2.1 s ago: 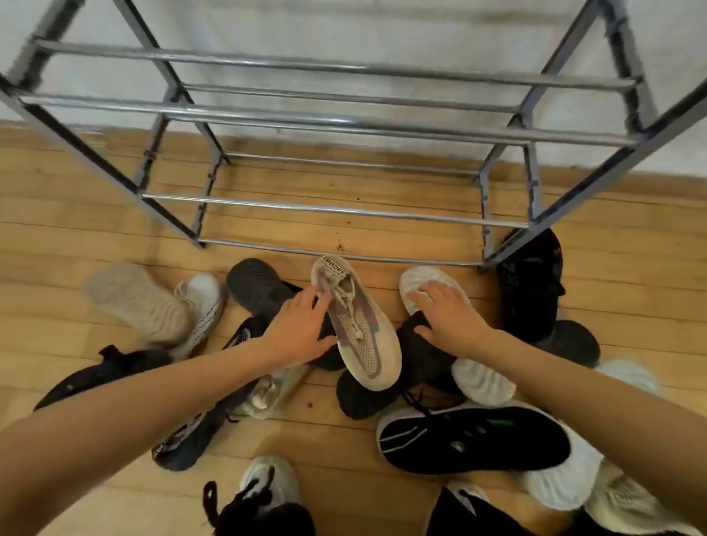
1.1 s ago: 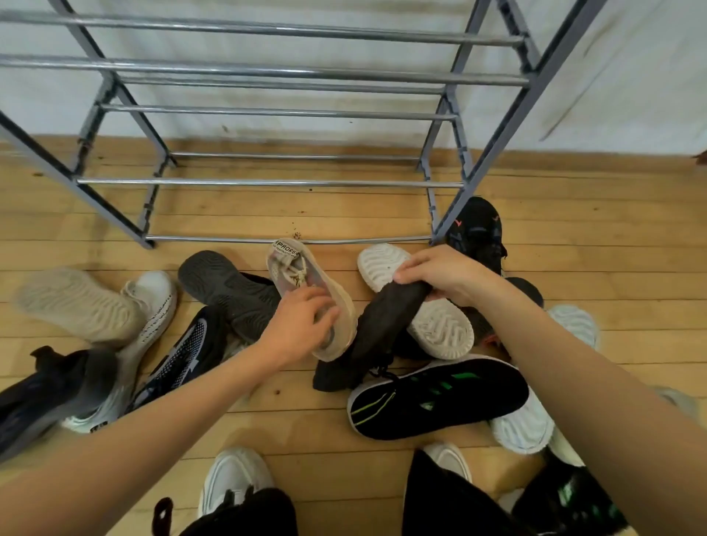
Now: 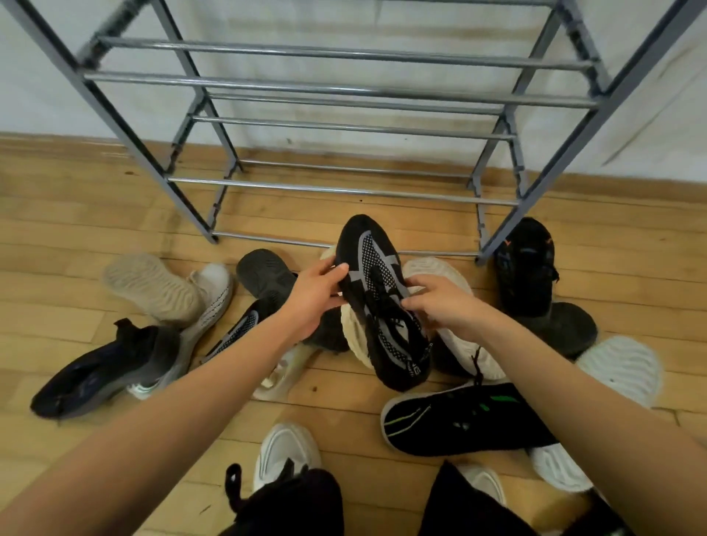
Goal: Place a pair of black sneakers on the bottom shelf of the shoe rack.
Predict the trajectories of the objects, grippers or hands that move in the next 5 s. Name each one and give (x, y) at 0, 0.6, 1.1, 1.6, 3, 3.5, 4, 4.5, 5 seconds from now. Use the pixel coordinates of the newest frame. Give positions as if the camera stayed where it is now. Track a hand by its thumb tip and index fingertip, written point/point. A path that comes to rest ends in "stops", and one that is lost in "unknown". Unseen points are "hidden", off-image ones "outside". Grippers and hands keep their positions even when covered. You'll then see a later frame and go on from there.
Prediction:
black sneaker with grey pattern: (381, 301) (375, 312) (375, 313) (383, 320) (375, 305) (288, 229) (257, 195) stops
black sneaker with grey pattern: (235, 337) (216, 375) (228, 350) (336, 293) (429, 296) (367, 234) (312, 192) (301, 195) (301, 195)
left hand: (344, 268)/(350, 260) (253, 353)/(227, 328) (254, 321)/(249, 319) (333, 251)/(330, 266) (378, 333)/(358, 309) (277, 260)/(283, 244) (234, 220)/(242, 199) (228, 219)/(235, 199) (228, 215)/(235, 197)
right hand: (398, 301)/(390, 286) (367, 311)/(382, 296) (365, 324)/(382, 298) (355, 324)/(363, 294) (442, 330)/(441, 286) (386, 271)/(381, 232) (323, 219)/(327, 211) (309, 224)/(319, 199) (308, 221)/(311, 207)

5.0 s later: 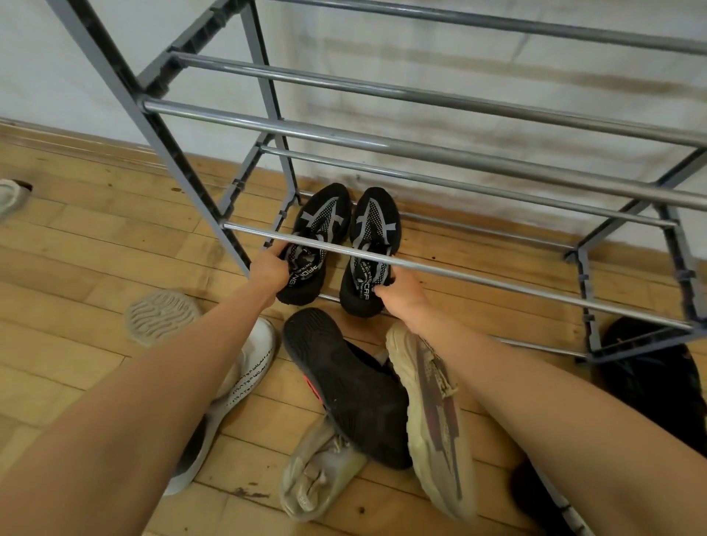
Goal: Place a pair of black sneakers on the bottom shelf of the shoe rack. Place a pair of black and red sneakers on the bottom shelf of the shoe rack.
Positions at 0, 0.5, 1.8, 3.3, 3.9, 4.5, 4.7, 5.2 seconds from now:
black and red sneaker: (348, 387) (348, 387) (348, 387) (439, 350) (442, 389) (499, 445) (497, 443) (500, 437)
beige sneaker with grey-purple panels: (432, 418) (432, 418) (484, 432) outside stops
left hand: (280, 262)/(290, 239) (363, 334)/(366, 305) (444, 447)/(451, 410) (388, 379)/(394, 334) (405, 383)/(407, 367) (471, 493)/(477, 461) (471, 499)/(474, 458) (465, 500)/(478, 459)
right hand: (376, 285)/(378, 265) (416, 356)/(410, 318) (477, 471)/(480, 432) (522, 354)/(503, 351) (523, 413)/(509, 403) (547, 458)/(553, 414) (542, 477)/(560, 415) (590, 439)/(588, 411)

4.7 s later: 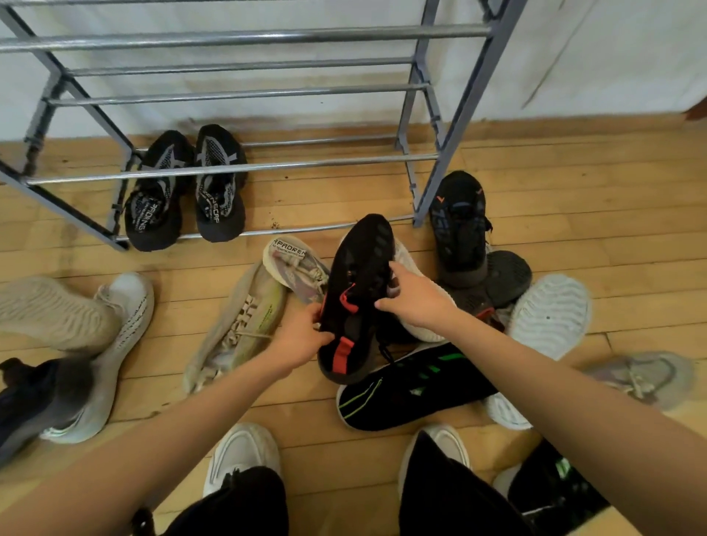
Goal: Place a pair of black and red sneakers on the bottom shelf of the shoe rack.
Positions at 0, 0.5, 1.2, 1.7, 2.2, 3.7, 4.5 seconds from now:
black and red sneaker: (356, 298) (355, 293) (396, 281) (387, 283) (377, 289) (336, 292) (298, 205)
black and red sneaker: (489, 287) (489, 287) (489, 287) (481, 292) (482, 289) (393, 302) (351, 194)
black sneaker with small orange marks: (460, 228) (460, 228) (461, 217) (448, 191) stops
left hand: (332, 338)/(335, 312) (323, 338)/(331, 309) (367, 317)/(376, 288) (359, 316)/(368, 292) (344, 328)/(355, 297) (322, 354)/(320, 326) (289, 252)/(292, 235)
right hand: (372, 300)/(386, 258) (395, 260)/(397, 244) (456, 254)/(483, 236) (459, 290)/(468, 266) (480, 298)/(471, 263) (408, 357)/(420, 337) (383, 234)/(380, 227)

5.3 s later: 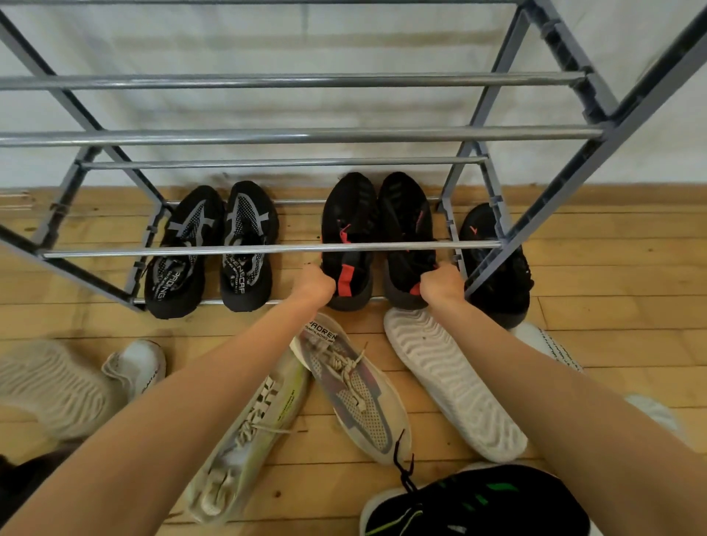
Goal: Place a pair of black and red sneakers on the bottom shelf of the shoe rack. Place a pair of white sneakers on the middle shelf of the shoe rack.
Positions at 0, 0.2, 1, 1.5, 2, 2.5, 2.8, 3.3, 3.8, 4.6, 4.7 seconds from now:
white sneaker: (453, 381) (453, 381) (453, 381) (443, 373) (419, 394) (425, 393) (421, 398) (437, 429) (438, 425) (395, 418) (396, 417)
white sneaker: (654, 418) (654, 418) (654, 418) (654, 418) (654, 418) (654, 418) (654, 418) (654, 418) (628, 508) (487, 435) (485, 431)
beige sneaker with grey-purple panels: (351, 387) (351, 387) (351, 387) (343, 408) (320, 424) (326, 409) stops
left hand: (331, 287)/(332, 276) (333, 291)/(331, 279) (336, 351)/(316, 308) (356, 419)/(324, 379) (319, 420)/(304, 380) (404, 437)/(397, 413) (419, 437)/(392, 408) (427, 456)/(408, 409) (431, 448)/(414, 405) (388, 440)/(370, 415) (392, 444)/(369, 412)
right hand: (428, 275)/(428, 269) (426, 269)/(431, 264) (404, 339)/(413, 317) (438, 401)/(442, 347) (436, 386)/(426, 377) (456, 396)/(457, 399) (458, 414)/(448, 401) (554, 404)/(567, 383) (614, 415)/(683, 445) (506, 411)/(505, 400) (506, 424)/(511, 407)

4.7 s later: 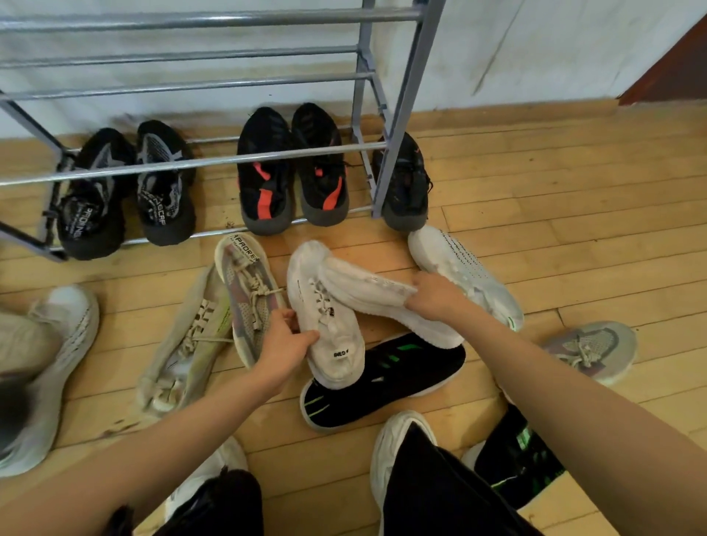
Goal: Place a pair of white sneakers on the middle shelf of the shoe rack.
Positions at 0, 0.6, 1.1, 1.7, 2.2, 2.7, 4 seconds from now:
white sneaker: (325, 315) (315, 305) (303, 309) (300, 308) (272, 307) (178, 231) outside
white sneaker: (387, 300) (390, 298) (355, 302) (352, 298) (358, 292) (269, 204) (69, 100)
left hand: (319, 331)/(299, 313) (316, 344)/(294, 310) (306, 341)/(284, 309) (300, 354)/(288, 316) (255, 367)/(251, 321) (186, 311)/(161, 265) outside
right hand: (409, 298)/(416, 289) (403, 286)/(413, 289) (371, 290)/(385, 291) (374, 328)/(360, 308) (395, 322)/(377, 290) (318, 245)/(304, 197) (97, 110)/(94, 105)

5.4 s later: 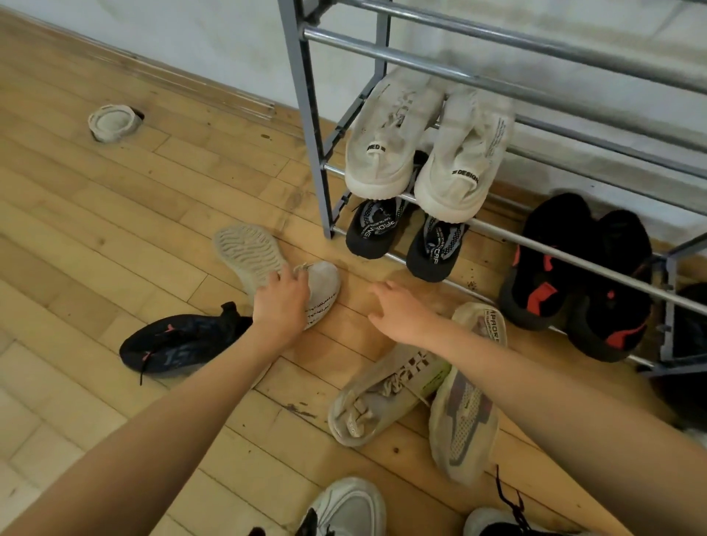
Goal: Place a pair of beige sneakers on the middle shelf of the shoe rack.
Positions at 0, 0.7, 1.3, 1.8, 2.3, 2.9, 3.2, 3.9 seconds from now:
beige sneaker with yellow stripe: (254, 263) (417, 317) (454, 363) (443, 367) (385, 351) (386, 357) (369, 341) (394, 364)
beige sneaker with yellow stripe: (387, 392) (387, 392) (387, 392) (387, 392) (387, 392) (387, 392) (387, 392) (449, 388)
beige sneaker with grey-purple panels: (468, 396) (468, 396) (468, 396) (468, 396) (471, 390) (536, 429) (551, 438) (551, 438)
left hand: (294, 302)/(298, 267) (432, 377)/(431, 360) (441, 394)/(429, 379) (420, 395)/(418, 367) (343, 364)/(352, 329) (344, 380)/(359, 338) (324, 372)/(341, 330) (358, 394)/(371, 351)
right hand: (370, 312)/(368, 289) (434, 325)/(436, 295) (479, 395)/(496, 350) (485, 371)/(482, 382) (461, 414)/(498, 393) (561, 440)/(582, 437) (479, 407)/(477, 396) (448, 395)/(448, 390)

